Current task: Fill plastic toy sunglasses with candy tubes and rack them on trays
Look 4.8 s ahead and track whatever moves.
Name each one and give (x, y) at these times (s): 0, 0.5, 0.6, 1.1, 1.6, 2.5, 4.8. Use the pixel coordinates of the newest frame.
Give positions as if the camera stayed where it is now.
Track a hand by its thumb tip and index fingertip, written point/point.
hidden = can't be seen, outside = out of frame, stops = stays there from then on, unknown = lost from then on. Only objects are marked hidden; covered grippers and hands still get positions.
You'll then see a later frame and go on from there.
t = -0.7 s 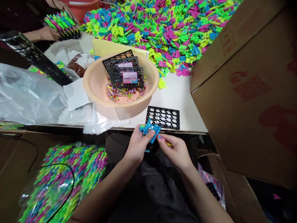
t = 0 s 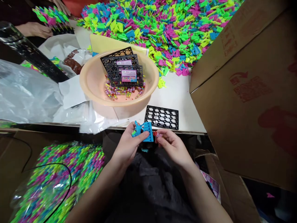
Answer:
blue plastic toy: (144, 131) (147, 135) (148, 136) (145, 137) (142, 140) (150, 132) (186, 101)
candy tube with red cap: (158, 136) (159, 139) (160, 140) (155, 142) (155, 146) (161, 135) (180, 107)
left hand: (150, 131)/(142, 125) (153, 135)/(148, 128) (154, 135)/(150, 129) (152, 138)/(146, 133) (148, 143)/(142, 134) (156, 131)/(150, 126) (167, 105)/(168, 102)
right hand: (157, 138)/(155, 134) (157, 142)/(152, 137) (159, 143)/(153, 139) (156, 145)/(150, 141) (152, 148)/(147, 128) (163, 137)/(160, 134) (175, 103)/(171, 94)

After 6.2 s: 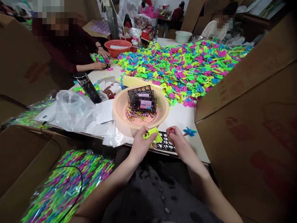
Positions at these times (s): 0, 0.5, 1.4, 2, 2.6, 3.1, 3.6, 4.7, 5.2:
neon yellow plastic toy: (153, 134) (155, 147) (156, 178) (157, 180) (159, 172) (149, 155) (154, 162) hidden hidden
candy tube with red cap: (170, 131) (167, 145) (163, 178) (161, 180) (165, 174) (170, 167) (172, 157) (173, 168) (178, 174)
left hand: (158, 133)/(152, 135) (154, 148)/(154, 147) (153, 185)/(159, 187) (153, 186)/(159, 191) (156, 178)/(161, 178) (150, 155)/(149, 153) (157, 160)/(159, 160) unknown
right hand: (166, 133)/(165, 136) (168, 145)/(163, 147) (165, 179)/(164, 188) (164, 183)/(165, 193) (165, 177)/(161, 178) (165, 163)/(167, 163) (172, 154)/(168, 155) (170, 166)/(159, 158) (173, 168)/(163, 177)

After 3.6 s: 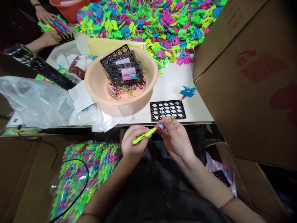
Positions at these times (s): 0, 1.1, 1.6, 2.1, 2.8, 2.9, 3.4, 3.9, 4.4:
neon yellow plastic toy: (144, 136) hidden hidden (153, 150) (170, 104) (178, 100) (173, 86) (177, 89) (182, 92)
candy tube with red cap: (166, 123) (163, 137) (171, 142) (172, 138) (169, 115) (173, 112) (169, 95) (173, 97) hidden
right hand: (163, 119)/(161, 124) (161, 135)/(147, 129) (166, 137)/(155, 151) (175, 141)/(158, 137) (174, 116)/(171, 118) (176, 114)/(171, 116) (182, 98)/(180, 97) (182, 98)/(181, 98) (182, 98)/(181, 100)

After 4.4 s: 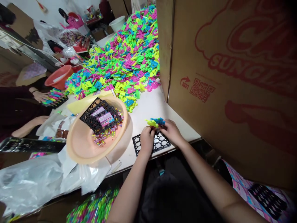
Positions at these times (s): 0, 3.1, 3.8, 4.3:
pink plastic toy: hidden (110, 92) (129, 184) (128, 190)
candy tube with red cap: hidden hidden (145, 174) (140, 179)
left hand: (154, 129)/(156, 129) (124, 192)/(131, 183) (131, 184)/(131, 181) (130, 190)/(131, 183)
right hand: (159, 126)/(159, 127) (112, 94)/(116, 95) (142, 175)/(147, 159) (137, 181)/(145, 168)

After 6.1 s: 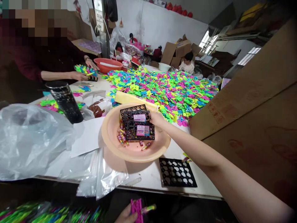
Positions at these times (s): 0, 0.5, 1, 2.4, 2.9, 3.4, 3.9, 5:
pink plastic toy: hidden (138, 209) (140, 212) (179, 149) (186, 157) (177, 152) (179, 154) (181, 153)
candy tube with red cap: hidden (149, 208) (153, 214) (182, 161) (187, 166) (178, 159) stops
black perforated tray: (138, 120) (145, 126) (183, 116) (179, 133) stops
right hand: (150, 121)/(149, 118) (159, 120)/(157, 121) (190, 125)/(188, 125) (193, 184)/(189, 180) (193, 184)/(188, 179) (192, 184)/(188, 179) (192, 184)/(187, 179) (164, 124)/(163, 122)

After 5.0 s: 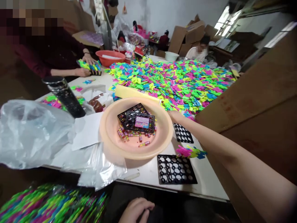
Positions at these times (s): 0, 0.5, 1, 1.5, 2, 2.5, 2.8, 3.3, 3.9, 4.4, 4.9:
blue plastic toy: hidden (132, 152) (110, 177) (115, 187) (161, 217) outside outside (184, 189) (172, 150) stops
candy tube with red cap: hidden hidden (137, 143) (131, 185) (176, 220) outside outside (194, 213) (171, 159) (171, 159) hidden
left hand: (148, 210)/(156, 208) (131, 180)/(121, 157) (112, 176)/(109, 172) (118, 189)/(117, 179) (167, 217)/(161, 206) outside outside (192, 217)/(186, 202) (177, 161)/(175, 160) (175, 161)/(174, 160) (174, 159)/(172, 158)
right hand: (167, 120)/(165, 118) (143, 141)/(141, 141) (138, 141)/(140, 143) (129, 191)/(129, 184) (179, 218)/outside outside outside (200, 201)/(191, 218) (188, 192)/(184, 187) (190, 193)/(186, 188) (192, 192)/(187, 187)

